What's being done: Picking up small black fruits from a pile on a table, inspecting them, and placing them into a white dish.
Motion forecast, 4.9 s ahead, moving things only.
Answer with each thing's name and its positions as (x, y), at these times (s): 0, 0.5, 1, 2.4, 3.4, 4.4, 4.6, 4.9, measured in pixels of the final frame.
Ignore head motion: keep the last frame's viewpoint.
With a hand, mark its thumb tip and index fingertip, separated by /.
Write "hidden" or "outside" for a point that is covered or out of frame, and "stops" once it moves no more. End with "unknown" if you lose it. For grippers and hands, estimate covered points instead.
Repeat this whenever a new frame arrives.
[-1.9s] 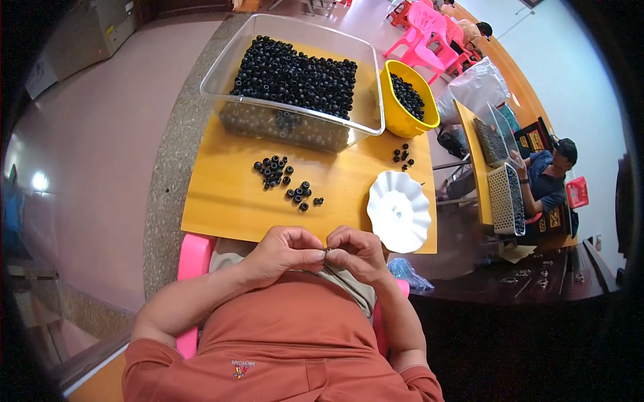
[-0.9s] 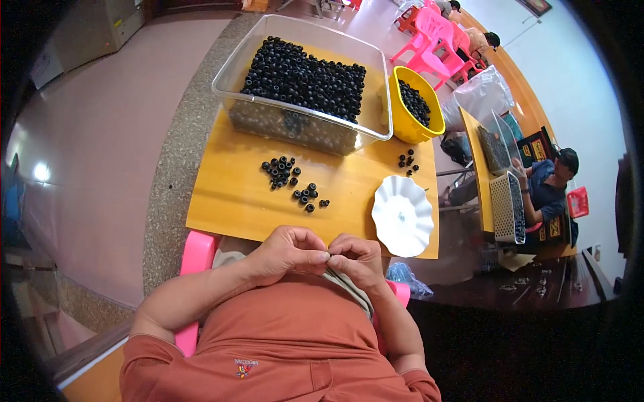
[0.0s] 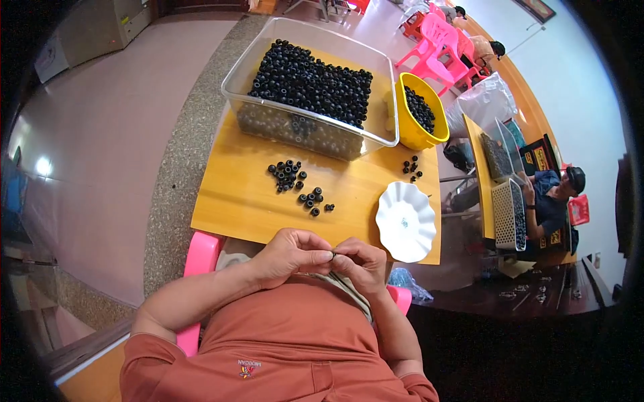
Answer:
black bead-like piece: (333, 254) (333, 257) hidden (334, 251) (334, 251) (330, 245) (329, 243) (327, 240)
black ring-shaped bead: (315, 212) (315, 212) (315, 212) (320, 211) (326, 220) (336, 217) stops
left hand: (325, 253)/(328, 251) (327, 257)/(331, 253) (325, 255)/(327, 252) (327, 252)/(333, 248) (326, 252)/(331, 248) (324, 247)/(328, 243) (323, 245)/(326, 240) (321, 241)/(324, 236)
right hand: (336, 258)/(334, 253) (336, 258)/(336, 258) (333, 258)/(334, 252) (324, 216)/(327, 208) (326, 226)/(329, 217) (335, 221)/(335, 213) stops

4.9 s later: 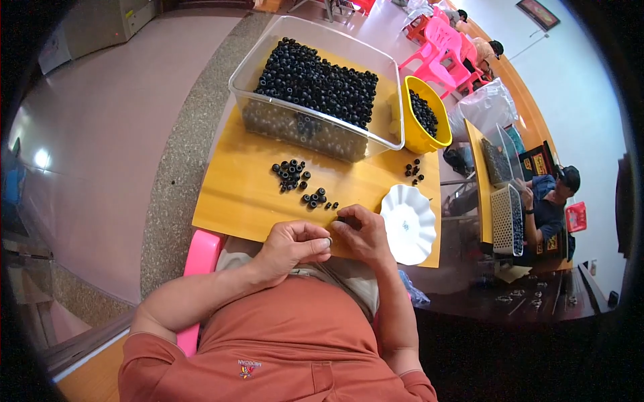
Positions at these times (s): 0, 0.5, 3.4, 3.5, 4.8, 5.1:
black ring-shaped bead: (340, 219) (326, 219) (323, 210) stops
small black bead: (335, 205) (335, 205) (346, 209) (347, 209) (332, 237) (333, 238)
right hand: (338, 226)/(342, 216) (328, 228)/(331, 216) (349, 211)/(346, 203) (349, 212)/(346, 203) (337, 241)/(334, 235) (337, 240)/(333, 235)

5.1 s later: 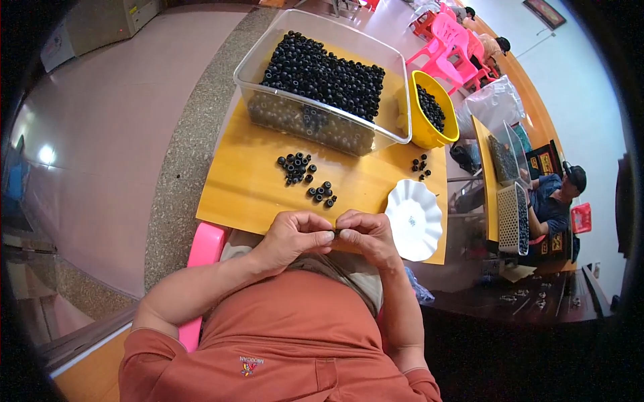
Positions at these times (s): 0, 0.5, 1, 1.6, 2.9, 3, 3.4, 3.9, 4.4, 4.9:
small black bead: (338, 232) (336, 235) (337, 233) hidden (332, 224) stops
right hand: (343, 234)/(338, 229) (340, 237)/(336, 232) (341, 236)/(337, 231) (340, 237)/(338, 231) (336, 228)/(334, 224) (335, 229)/(333, 224) (335, 229)/(335, 222) (335, 230)/(334, 222) (325, 236)/(334, 220) (326, 235)/(334, 219)

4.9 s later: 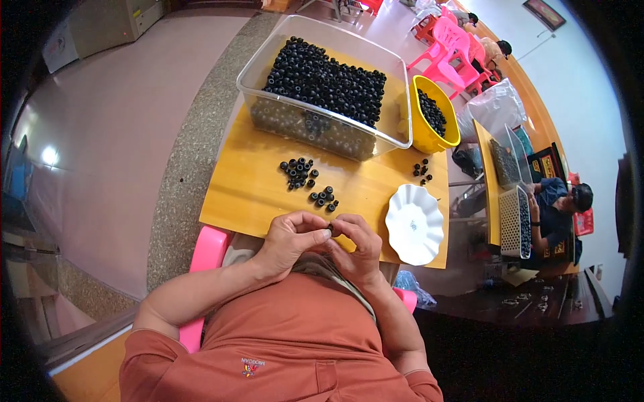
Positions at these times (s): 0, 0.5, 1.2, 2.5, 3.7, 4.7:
black bead-like piece: (330, 229) (330, 231) (330, 229) (334, 229) (355, 223) (455, 141)
small black bead: (331, 227) hidden hidden (335, 229) (356, 223) (455, 141)
right hand: (328, 239)/(335, 223) (328, 238)/(336, 227) (329, 236)/(336, 223) (332, 235)/(341, 221) (349, 229)/(364, 216) (451, 142)/(456, 139)

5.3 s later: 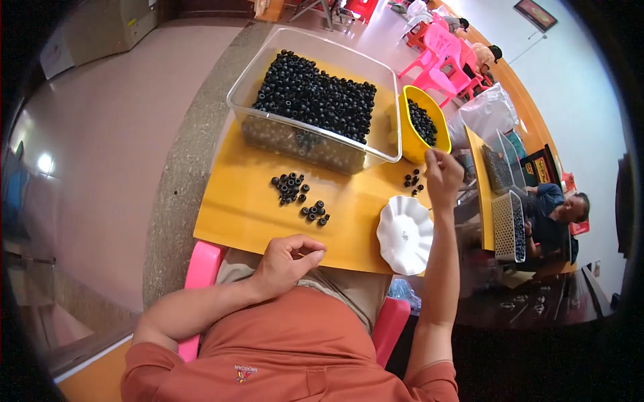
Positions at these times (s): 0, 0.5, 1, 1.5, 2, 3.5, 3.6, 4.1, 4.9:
black ring-shaped bead: (322, 221) (322, 221) (324, 226) (337, 234) (327, 243) (326, 252) (322, 250) (326, 257) (327, 259)
right hand: (430, 154)/(429, 154) (340, 227)/(340, 216) (325, 237)/(330, 224) (336, 241)/(340, 231) (330, 249)/(334, 237) (329, 264)/(329, 250) (327, 304)/(328, 291) outside (408, 241)/(408, 232)

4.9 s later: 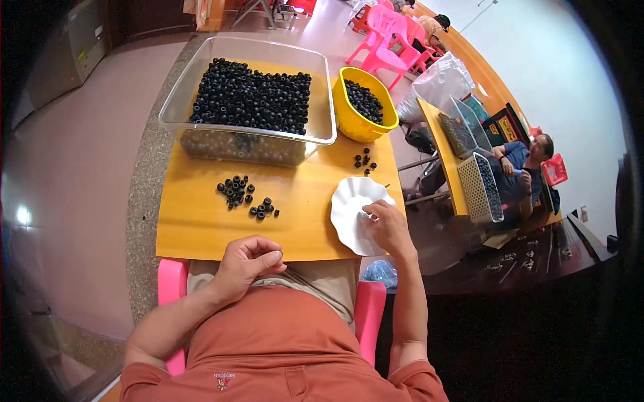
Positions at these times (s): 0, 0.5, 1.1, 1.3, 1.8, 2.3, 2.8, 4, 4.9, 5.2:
tiny metal pin: hidden hidden (363, 218) (361, 214) (360, 209) (336, 231) (304, 259) hidden (295, 276) hidden
left hand: (275, 254)/(277, 250) (276, 255)/(278, 251) (276, 254)/(278, 251) (275, 254)/(277, 251) (276, 254)/(277, 251) (276, 255)/(277, 251) (282, 261)/(282, 257) (288, 284)/(290, 276) (290, 277)/(291, 273) (289, 276)/(290, 271)
right hand: (368, 220)/(367, 211) (370, 219)/(367, 212) (369, 222)/(367, 217) (369, 222)/(366, 216) (365, 217)/(365, 209) (361, 216)/(362, 212) (312, 255)/(315, 249) (294, 291)/(298, 282) (296, 283)/(301, 275) (297, 279)/(299, 275)

